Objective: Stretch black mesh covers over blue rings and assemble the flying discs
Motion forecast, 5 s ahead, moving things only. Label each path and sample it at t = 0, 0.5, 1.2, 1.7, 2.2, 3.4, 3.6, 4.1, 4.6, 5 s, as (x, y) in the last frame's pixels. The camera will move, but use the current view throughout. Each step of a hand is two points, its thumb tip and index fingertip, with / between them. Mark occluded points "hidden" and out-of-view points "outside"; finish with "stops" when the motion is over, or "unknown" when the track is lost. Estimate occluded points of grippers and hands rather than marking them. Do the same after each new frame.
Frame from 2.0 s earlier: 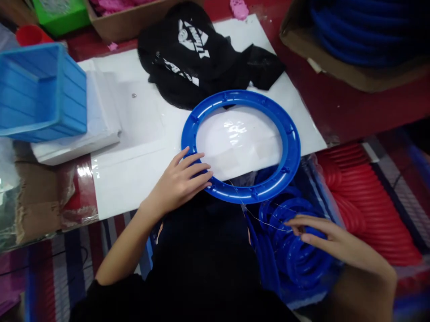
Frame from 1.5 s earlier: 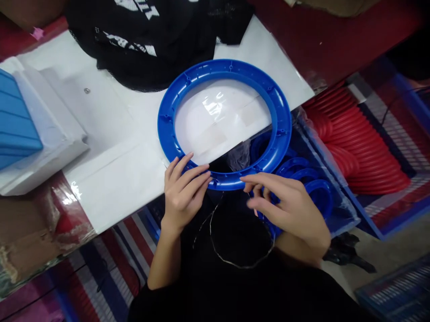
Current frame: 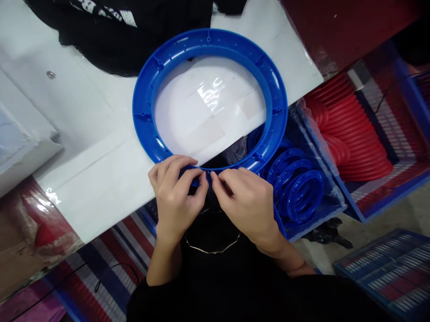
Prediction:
blue plastic ring: (210, 106) (208, 109) (203, 108) (195, 110) (179, 121) (174, 125) (172, 125) stops
thin silver LED wire: (214, 251) (218, 173) (220, 168) (228, 177) (229, 209) (219, 170) stops
left hand: (200, 172)/(205, 176) (201, 171)/(206, 178) (210, 169)/(211, 171) (214, 169)/(215, 176) (199, 175)/(200, 183) (206, 175)/(209, 179) (205, 174)/(208, 178) (204, 175)/(208, 180) (204, 174)/(208, 180) (210, 177)/(211, 175)
right hand: (215, 173)/(220, 191) (228, 178)/(229, 189) (227, 166)/(229, 179) (240, 179)/(236, 184) (226, 166)/(229, 172) (228, 165)/(228, 170) (227, 161)/(227, 166) (228, 160)/(234, 166) (228, 161)/(234, 172) (224, 163)/(237, 176)

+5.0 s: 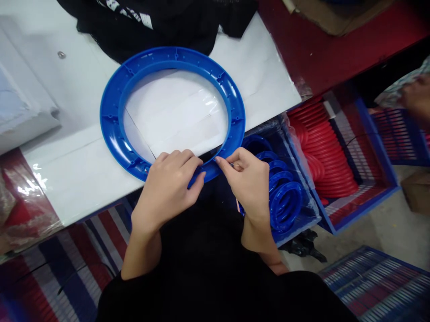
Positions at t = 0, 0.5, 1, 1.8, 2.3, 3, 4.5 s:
blue plastic ring: (173, 116) (167, 125) (165, 125) (163, 125) (163, 127) (165, 129) (168, 131)
thin silver LED wire: (210, 162) (213, 166) (207, 167) (211, 162) (205, 165) (205, 166) (217, 211)
left hand: (202, 168)/(203, 167) (200, 172)/(200, 176) (199, 176)/(199, 174) (197, 169)/(197, 176) (192, 173)/(190, 179) (195, 175)/(193, 178) (206, 168)/(203, 170)
right hand: (217, 158)/(227, 170) (220, 161)/(221, 165) (212, 166)/(212, 175) (217, 154)/(219, 160) (213, 160)/(216, 170) (214, 160)/(221, 172) (216, 164)/(219, 171)

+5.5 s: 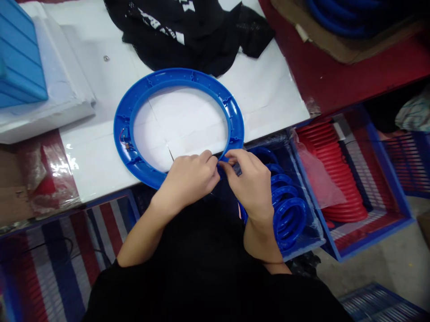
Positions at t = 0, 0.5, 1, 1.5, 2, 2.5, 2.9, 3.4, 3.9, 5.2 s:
thin silver LED wire: (219, 165) (225, 200) (218, 162) (215, 165) (213, 167) (222, 212) (225, 213) (215, 166) stops
left hand: (212, 168)/(207, 169) (206, 171)/(204, 177) (206, 171)/(204, 176) (210, 170)/(207, 168) (201, 175)/(201, 178) (197, 177)/(198, 179) (208, 172)/(207, 171) (203, 175)/(202, 177) (208, 171)/(204, 170) (209, 166)/(208, 167)
right hand: (224, 160)/(223, 160) (225, 159)/(224, 163) (225, 156)/(225, 163) (222, 159)/(226, 166) (224, 161)/(223, 166) (218, 165)/(220, 171) (217, 168)/(218, 176) (222, 158)/(221, 164) (221, 162)/(219, 169) (222, 165)/(219, 166)

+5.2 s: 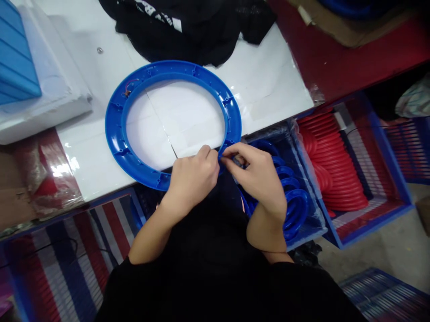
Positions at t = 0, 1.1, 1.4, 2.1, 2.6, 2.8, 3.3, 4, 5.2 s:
blue plastic ring: (173, 126) (172, 128) (171, 127) (171, 123) (171, 123) (169, 118) (169, 116) (172, 124) (166, 122)
thin silver LED wire: (220, 158) (221, 153) (221, 155) (220, 150) (222, 149) (222, 149) (220, 150) (227, 148) (218, 147)
left hand: (213, 159)/(211, 161) (214, 157)/(213, 158) (208, 160)/(210, 162) (208, 162)/(209, 163) (207, 162)/(218, 149) (210, 164)/(219, 152) (209, 165)/(218, 154) (206, 167)/(217, 152) (196, 170)/(209, 159)
right hand: (227, 158)/(224, 159) (228, 151)/(227, 151) (233, 152)/(227, 156) (224, 147)/(227, 150) (225, 148)/(228, 153) (225, 146)/(227, 151) (224, 145)/(224, 149) (233, 141)/(231, 145) (218, 132)/(229, 145)

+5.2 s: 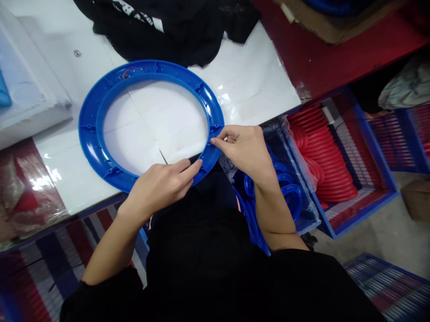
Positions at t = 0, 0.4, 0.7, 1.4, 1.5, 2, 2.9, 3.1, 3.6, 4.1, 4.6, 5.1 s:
blue plastic ring: (151, 127) (151, 128) (151, 129) (151, 132) (149, 132) (146, 128) (145, 131) (146, 130) (149, 132) (144, 135) (145, 136) (143, 133)
thin silver LED wire: (207, 150) (206, 151) (206, 151) (210, 146) (209, 148) (199, 144) (200, 147) (200, 147) (226, 192) (233, 184) (229, 198) (196, 149)
left hand: (186, 175)/(199, 162) (187, 175)/(198, 163) (184, 174)/(199, 161) (200, 149)/(200, 151) (195, 153)/(196, 154) (187, 159)/(189, 161) (189, 161)/(191, 165) (190, 162)/(192, 166) (196, 153)/(194, 155) (190, 163)/(188, 170) (194, 154)/(194, 153) (182, 163)/(187, 169)
right hand: (206, 135)/(218, 147) (204, 137)/(219, 149) (210, 142)/(218, 151) (213, 146)/(217, 153) (214, 145)/(217, 152) (205, 140)/(208, 146) (206, 144)/(205, 148) (204, 143)/(204, 147) (207, 153)/(207, 159) (201, 141)/(203, 147) (206, 151)/(206, 161) (200, 144)/(206, 150)

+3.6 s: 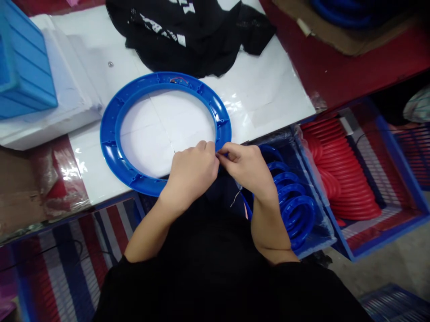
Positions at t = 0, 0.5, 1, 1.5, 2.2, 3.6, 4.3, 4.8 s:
thin silver LED wire: (236, 196) (243, 188) (238, 201) (208, 152) (207, 154) (206, 155) (207, 156) (212, 154)
left hand: (208, 156)/(206, 158) (201, 165)/(200, 172) (206, 157)/(206, 157) (195, 165)/(199, 171) (195, 166)/(198, 172) (196, 167)/(197, 173) (197, 168)/(198, 170) (206, 157)/(206, 160)
right hand: (218, 157)/(218, 162) (214, 145)/(215, 151) (217, 155)/(217, 164) (213, 148)/(218, 154) (212, 152)/(216, 155) (208, 148)/(227, 155) (212, 151)/(224, 155) (215, 150)/(225, 155)

